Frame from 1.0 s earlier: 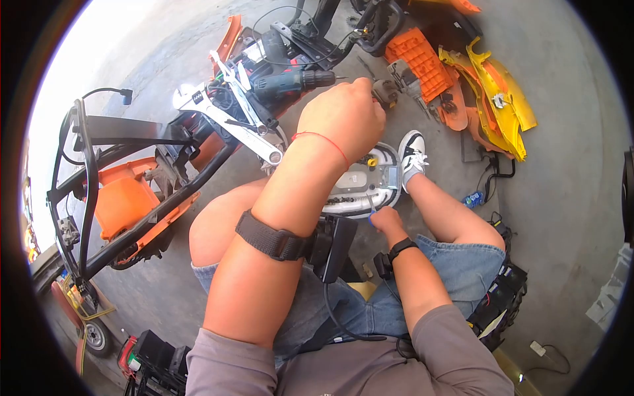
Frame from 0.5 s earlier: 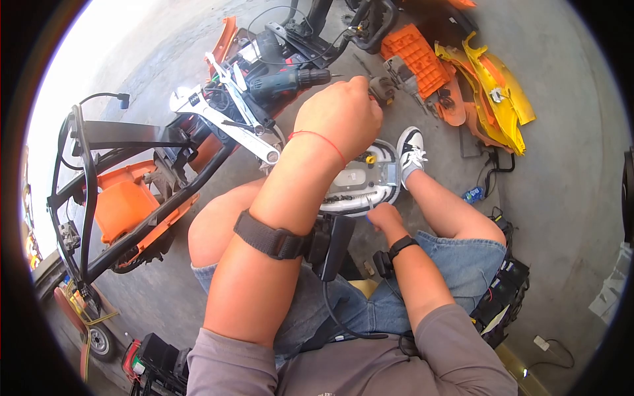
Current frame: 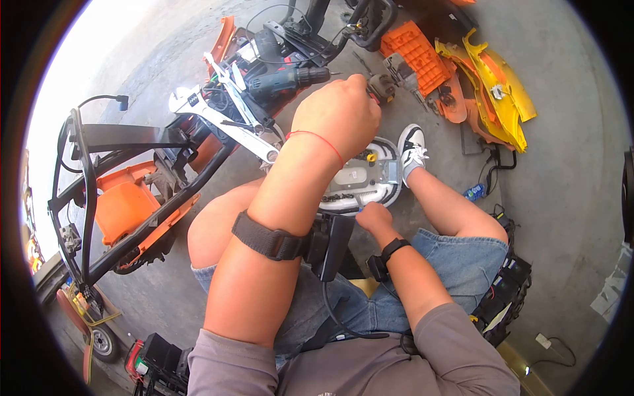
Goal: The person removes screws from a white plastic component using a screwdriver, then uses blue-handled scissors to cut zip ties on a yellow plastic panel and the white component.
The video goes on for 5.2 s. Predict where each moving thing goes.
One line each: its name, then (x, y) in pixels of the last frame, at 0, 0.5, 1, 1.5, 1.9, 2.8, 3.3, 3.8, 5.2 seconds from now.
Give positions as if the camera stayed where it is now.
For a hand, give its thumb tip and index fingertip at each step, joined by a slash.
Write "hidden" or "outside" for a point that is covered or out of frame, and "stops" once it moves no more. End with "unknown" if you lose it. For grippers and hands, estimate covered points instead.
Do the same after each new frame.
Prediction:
blue-handled scissors: (361, 206) (356, 206) (357, 204) (352, 205) (358, 201) (369, 189) (356, 202) (367, 193) (347, 69)
left hand: (366, 100)/(355, 100) (365, 104)/(353, 101) (366, 105)/(352, 91) (371, 106)/(355, 105) (369, 105)/(354, 105) (375, 110)/(361, 105) (371, 116)/(358, 105) (374, 122)/(362, 111) (367, 97)/(340, 86)
right hand: (363, 215)/(368, 217) (360, 216)/(365, 215) (361, 212)/(364, 211) (355, 210)/(359, 210) (361, 217)/(363, 214) (376, 198)/(377, 195) (361, 214)/(363, 213) (376, 199)/(377, 194) (349, 186)/(356, 193)

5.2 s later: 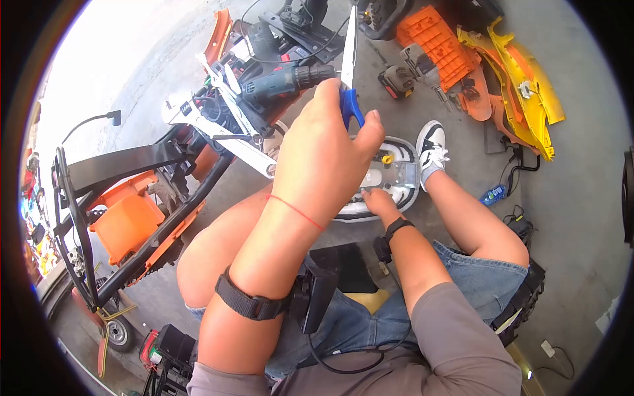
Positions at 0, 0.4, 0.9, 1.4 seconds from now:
blue-handled scissors: (349, 77) (349, 90) (359, 98) (368, 102)
left hand: (375, 117)/(340, 100) (365, 127)/(336, 100) (368, 136)/(344, 112) (377, 140)/(353, 115)
right hand: (362, 190)/(369, 197) (363, 188)/(362, 191) (356, 187)/(357, 187) (358, 187)/(359, 186)

